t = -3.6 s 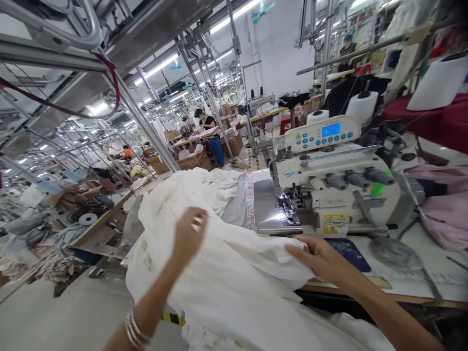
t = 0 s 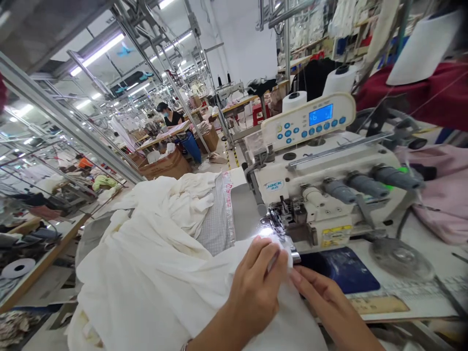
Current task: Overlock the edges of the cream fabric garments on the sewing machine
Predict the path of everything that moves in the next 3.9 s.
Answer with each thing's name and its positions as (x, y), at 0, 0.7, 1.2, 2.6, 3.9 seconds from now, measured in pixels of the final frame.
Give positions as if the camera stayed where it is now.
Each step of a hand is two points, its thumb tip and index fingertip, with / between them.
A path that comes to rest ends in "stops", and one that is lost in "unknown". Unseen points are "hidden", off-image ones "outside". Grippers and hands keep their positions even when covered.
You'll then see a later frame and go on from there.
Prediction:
cream fabric garment: (212, 292) (216, 288) (212, 286) (220, 280) (221, 271)
left hand: (277, 269)/(290, 253) (272, 267)/(295, 253) (255, 257)/(254, 236) (254, 311)/(255, 315) (251, 267)/(239, 297)

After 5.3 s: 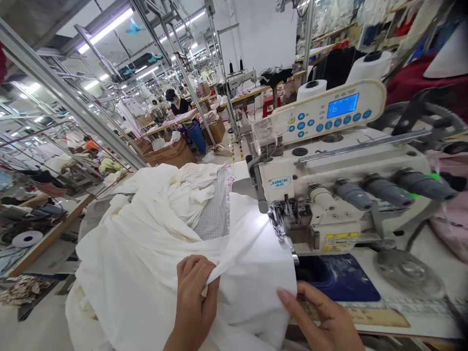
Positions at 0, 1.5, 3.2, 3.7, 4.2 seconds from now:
cream fabric garment: (212, 278) (208, 272) (187, 257) (176, 291) (190, 299)
left hand: (213, 272)/(220, 280) (267, 259)/(268, 236) (263, 216)/(266, 207) (219, 198)/(223, 191) (240, 321)/(238, 272)

